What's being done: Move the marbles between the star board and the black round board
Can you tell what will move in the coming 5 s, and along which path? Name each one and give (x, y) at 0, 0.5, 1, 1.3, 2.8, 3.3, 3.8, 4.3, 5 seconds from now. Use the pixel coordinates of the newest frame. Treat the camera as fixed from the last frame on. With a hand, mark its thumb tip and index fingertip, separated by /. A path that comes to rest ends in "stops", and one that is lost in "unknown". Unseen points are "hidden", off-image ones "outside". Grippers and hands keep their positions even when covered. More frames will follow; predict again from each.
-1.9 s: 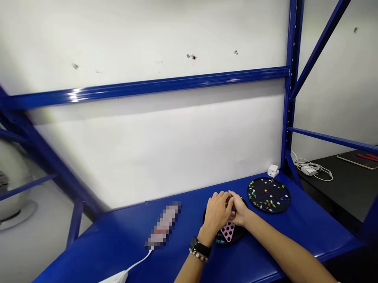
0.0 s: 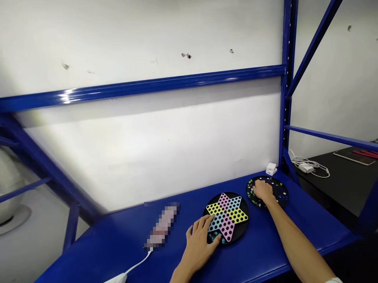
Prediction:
star-shaped Chinese checkers board: (226, 217) (223, 211) (221, 223) (221, 222) (221, 228) (221, 228) (223, 223) (219, 211) (220, 211)
handful of teal marbles: (215, 236) (215, 236) (201, 221) hidden hidden hidden hidden hidden hidden
left hand: (217, 235)/(215, 217) (206, 213)/(212, 204) (202, 219)/(202, 219) (204, 215)/(203, 216) (237, 196)/(238, 197) (239, 203)/(234, 189) (228, 221)/(222, 200) (215, 211)/(218, 204) (213, 210)/(216, 206)
right hand: (254, 186)/(256, 188) (228, 203)/(229, 198) (221, 217)/(228, 211) (220, 217)/(230, 210) (230, 187)/(232, 195) (235, 181)/(238, 194) (249, 183)/(250, 182) (217, 218)/(216, 204) (220, 215)/(218, 206)

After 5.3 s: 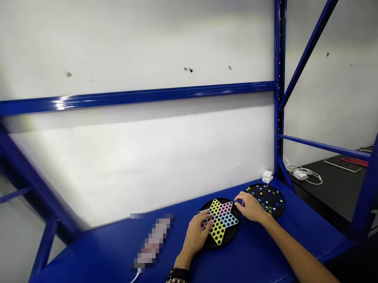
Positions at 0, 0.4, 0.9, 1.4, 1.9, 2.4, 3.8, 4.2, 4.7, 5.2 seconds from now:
left hand: (210, 220)/(212, 215) (211, 219)/(214, 215) (213, 218)/(216, 216) (213, 219)/(216, 216) (213, 219)/(216, 218) (262, 251)/(258, 236) (236, 213)/(236, 213) (231, 213)/(234, 210) stops
right hand: (237, 203)/(235, 203) (263, 212)/(261, 209) (264, 208)/(263, 208) (266, 206)/(264, 207) (253, 201)/(250, 203) (236, 204)/(233, 206) (237, 208)/(235, 209) (251, 193)/(249, 192) (250, 193)/(249, 193) (237, 210)/(235, 208)

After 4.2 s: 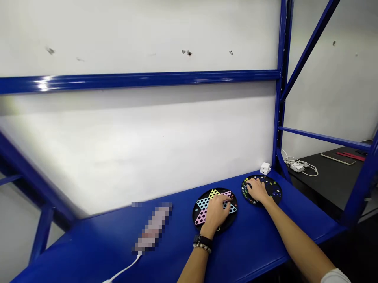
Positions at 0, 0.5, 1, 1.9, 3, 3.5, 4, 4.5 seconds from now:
right hand: (249, 185)/(247, 184) (248, 185)/(247, 185) (235, 200)/(233, 199) (265, 180)/(261, 179) (251, 201)/(250, 202) (246, 190)/(244, 190) (233, 203)/(232, 205) (233, 202)/(231, 201)

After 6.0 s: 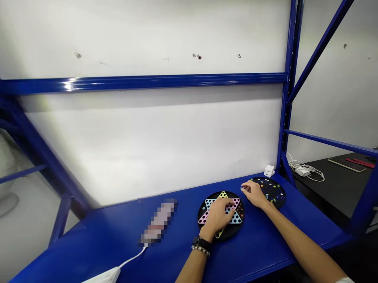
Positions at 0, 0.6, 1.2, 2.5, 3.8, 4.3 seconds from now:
right hand: (243, 189)/(241, 188) (253, 183)/(249, 184) (251, 188)/(244, 187) (241, 188)/(240, 191) (243, 185)/(243, 189) (262, 208)/(261, 203)

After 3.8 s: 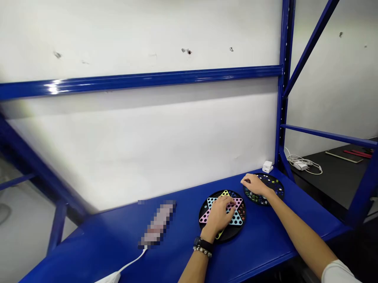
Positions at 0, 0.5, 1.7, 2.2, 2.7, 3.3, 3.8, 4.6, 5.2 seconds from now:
right hand: (242, 182)/(242, 186) (262, 204)/(261, 199) (259, 205)/(259, 201) (246, 198)/(246, 195) (235, 195)/(235, 197) (240, 183)/(240, 184) (270, 182)/(271, 178) unknown

